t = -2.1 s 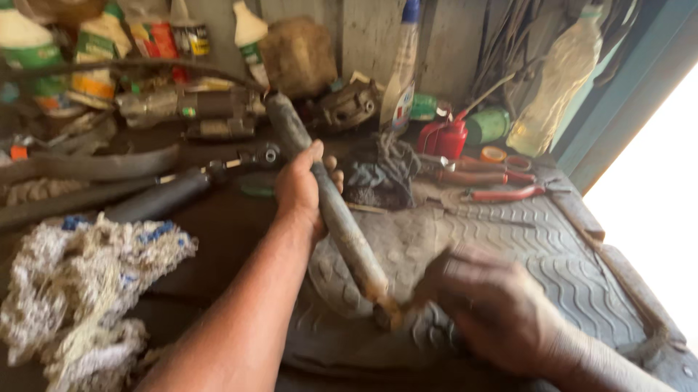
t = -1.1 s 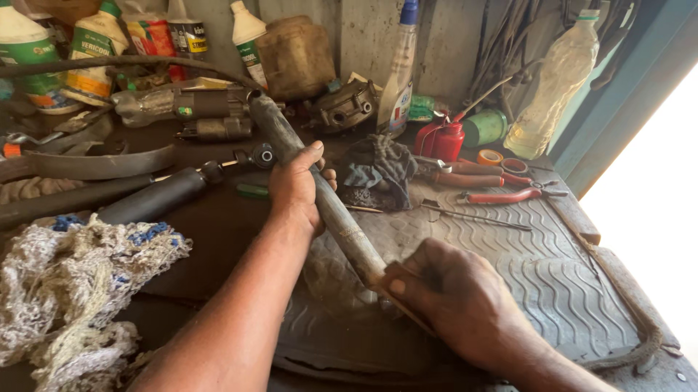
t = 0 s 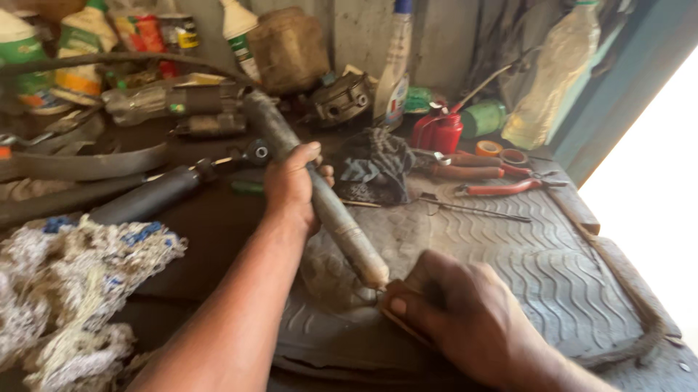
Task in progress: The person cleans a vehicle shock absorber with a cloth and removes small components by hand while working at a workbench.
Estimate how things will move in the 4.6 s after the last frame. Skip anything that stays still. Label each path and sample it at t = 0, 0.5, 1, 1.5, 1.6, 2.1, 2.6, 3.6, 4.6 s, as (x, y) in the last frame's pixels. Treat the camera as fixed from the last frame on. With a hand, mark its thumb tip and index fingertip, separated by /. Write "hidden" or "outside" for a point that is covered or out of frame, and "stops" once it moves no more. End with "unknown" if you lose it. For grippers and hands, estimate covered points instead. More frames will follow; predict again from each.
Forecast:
folded piece of brown sandpaper: (399, 318) (382, 280) (410, 270) (382, 305) (392, 280) (404, 276) (365, 298) (387, 261) (380, 297)
left hand: (315, 144)/(310, 149) (324, 144)/(317, 149) (316, 142)/(314, 149) (317, 143)/(313, 150) (316, 143)/(313, 150) (314, 145)/(313, 151) (318, 143)/(316, 149) (311, 142)/(313, 150) (312, 129)/(314, 147)
right hand: (393, 285)/(414, 286) (407, 271)/(390, 267) (436, 273)/(405, 269) (430, 296)/(385, 295) (436, 272)/(399, 274) (433, 268)/(402, 262) (404, 277)/(374, 278) (417, 270)/(386, 265) (419, 295)/(384, 287)

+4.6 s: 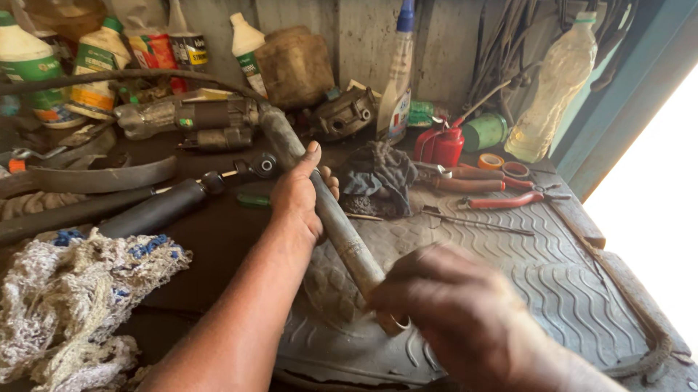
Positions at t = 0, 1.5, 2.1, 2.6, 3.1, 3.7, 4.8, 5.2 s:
folded piece of brown sandpaper: (382, 314) (409, 287) (424, 268) (369, 327) (415, 278) (407, 306) (394, 312) (378, 340)
left hand: (315, 144)/(318, 162) (307, 149)/(313, 160) (312, 141)/(320, 165) (325, 151)/(325, 163) (310, 147)/(314, 159) (292, 136)/(318, 150) (325, 165)/(317, 167) (325, 166)/(320, 169)
right hand: (421, 312)/(385, 303) (427, 293)/(408, 283) (438, 268)/(429, 262) (407, 318)/(376, 313) (434, 285)/(414, 280) (426, 302)/(412, 294) (423, 315)/(393, 306) (413, 328)/(397, 321)

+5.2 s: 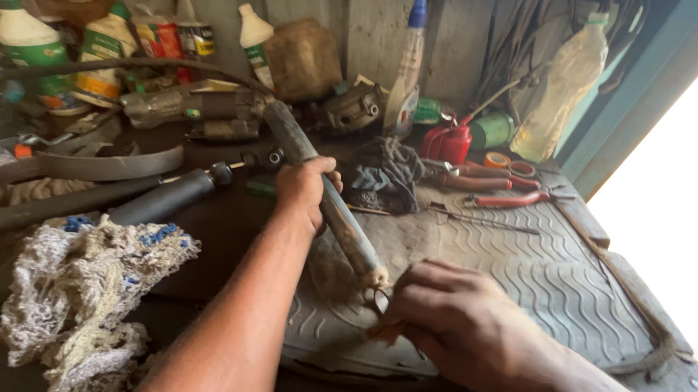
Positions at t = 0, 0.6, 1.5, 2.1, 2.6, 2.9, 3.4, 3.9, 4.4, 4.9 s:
folded piece of brown sandpaper: (384, 331) (390, 311) (410, 307) (393, 275) (391, 276) (403, 295) (424, 254) (412, 293) (405, 294) (400, 297)
left hand: (331, 160)/(326, 163) (333, 161)/(327, 164) (333, 160)/(325, 163) (332, 162)/(325, 163) (324, 160)/(324, 159) (324, 154)/(322, 159) (314, 136)/(326, 153) (334, 145)/(328, 155) (332, 148)/(330, 155) (331, 149)/(329, 157)
right hand: (419, 320)/(403, 313) (411, 306)/(405, 299) (423, 296)/(427, 289) (417, 280)/(406, 269) (427, 287)/(397, 283) (429, 289)/(398, 283) (449, 257)/(433, 247) (443, 294)/(407, 292) (439, 294)/(403, 286) (433, 296)/(397, 296)

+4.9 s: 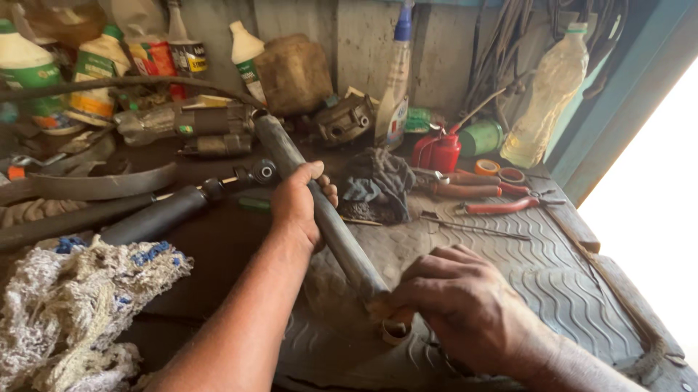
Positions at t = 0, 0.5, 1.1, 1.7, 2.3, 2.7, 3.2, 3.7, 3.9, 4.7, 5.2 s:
grey metal shock absorber: (324, 216) (324, 216) (329, 212) (339, 222) (354, 231) (344, 228) (333, 223) (334, 222) (334, 226) (331, 224) (331, 221)
folded piece of brown sandpaper: (388, 309) (390, 307) (430, 258) (360, 310) (367, 289) (362, 323) (376, 332) (433, 277) (440, 265) (399, 346) (398, 324)
left hand: (319, 162)/(318, 170) (315, 159)/(317, 166) (291, 145)/(320, 168) (319, 157)/(335, 172) (339, 168)/(341, 182) (329, 160)/(339, 178) (321, 153)/(330, 171) (301, 150)/(328, 165) (314, 147)/(330, 166) (309, 152)/(316, 169) (313, 155)/(320, 175)
right hand: (421, 307)/(385, 308) (425, 301)/(394, 296) (448, 257)/(442, 243) (382, 328)/(353, 302) (389, 302)/(360, 290) (393, 317)/(367, 305) (409, 330)/(374, 324) (445, 268)/(429, 274) (457, 246)/(447, 252) (404, 339)/(417, 326) (397, 339)/(417, 319)

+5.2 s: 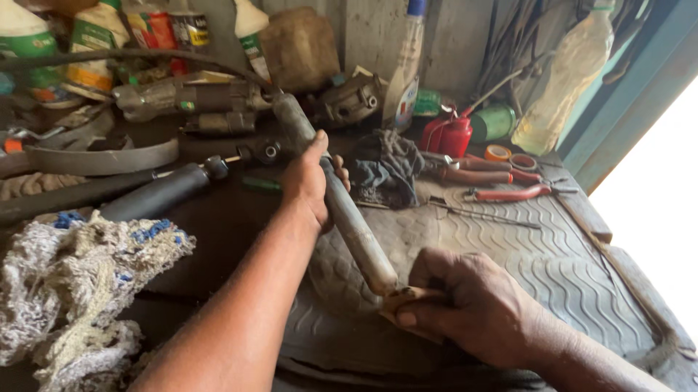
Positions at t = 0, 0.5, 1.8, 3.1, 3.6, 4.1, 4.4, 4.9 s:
folded piece of brown sandpaper: (408, 307) (428, 290) (398, 333) (396, 322) (389, 295) (445, 237) (444, 229) (451, 223)
left hand: (323, 133)/(329, 154) (331, 137)/(330, 153) (333, 137)/(333, 148) (331, 142)/(330, 156) (341, 144)/(342, 160) (296, 133)/(335, 144) (314, 132)/(339, 146) (309, 134)/(325, 145)
right hand: (407, 323)/(427, 303) (424, 304)/(442, 303) (395, 330)/(407, 315) (392, 320)/(414, 304) (401, 293)/(422, 286) (447, 234)/(447, 228) (441, 235)/(444, 223) (449, 230)/(443, 224)

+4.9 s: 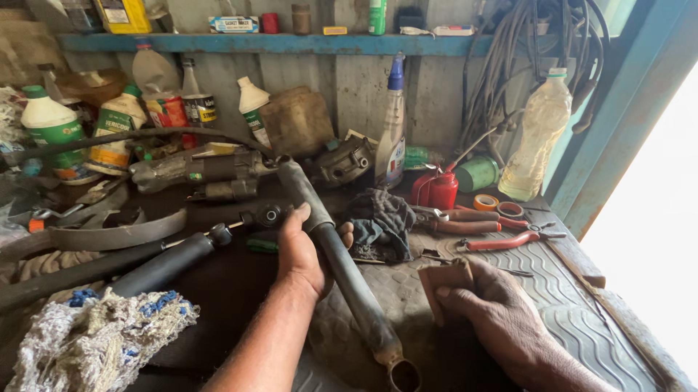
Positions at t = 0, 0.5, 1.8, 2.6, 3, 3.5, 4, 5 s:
grey metal shock absorber: (339, 265) (351, 262) (373, 277) (377, 288) (386, 288) (381, 283) (382, 288) (382, 276)
folded piece of brown sandpaper: (445, 285) (439, 285) (385, 330) (448, 320) outside (486, 319) (480, 295) hidden
left hand: (304, 205)/(320, 213) (340, 205)/(341, 216) (371, 218)/(363, 224) (376, 221)/(364, 224) (388, 240)/(347, 215) (383, 239)/(351, 214) (391, 248)/(340, 210) (378, 245)/(337, 220)
right hand: (443, 293)/(438, 286) (436, 296)/(425, 283) (402, 352)/(387, 334) (440, 294)/(429, 303) (448, 356)/(430, 333) (480, 325)/(486, 307) (489, 302)/(469, 278) outside/(366, 326)

